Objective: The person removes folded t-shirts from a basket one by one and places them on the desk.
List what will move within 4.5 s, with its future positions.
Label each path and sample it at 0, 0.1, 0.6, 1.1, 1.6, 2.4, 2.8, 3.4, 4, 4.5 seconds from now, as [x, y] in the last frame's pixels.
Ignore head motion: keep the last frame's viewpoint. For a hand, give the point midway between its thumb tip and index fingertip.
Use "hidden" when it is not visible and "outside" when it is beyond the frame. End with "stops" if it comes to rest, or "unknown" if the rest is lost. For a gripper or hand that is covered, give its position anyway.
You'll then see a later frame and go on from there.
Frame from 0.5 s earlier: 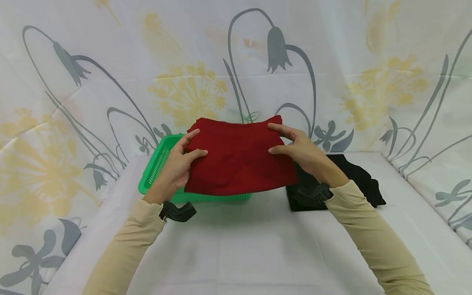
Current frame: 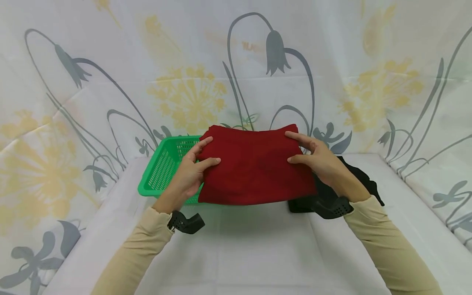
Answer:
folded red t-shirt: [254, 166] [259, 167] [275, 175] [294, 188] [313, 201] [338, 224] [349, 233] [359, 246] [358, 250] [357, 251]
left hand: [217, 147] [220, 148] [235, 157] [253, 168] [270, 180] [295, 205] [306, 214] [318, 226] [316, 232] [311, 234]
right hand: [288, 145] [291, 146] [308, 154] [328, 166] [346, 178] [370, 199] [381, 207] [389, 217] [385, 225] [386, 230]

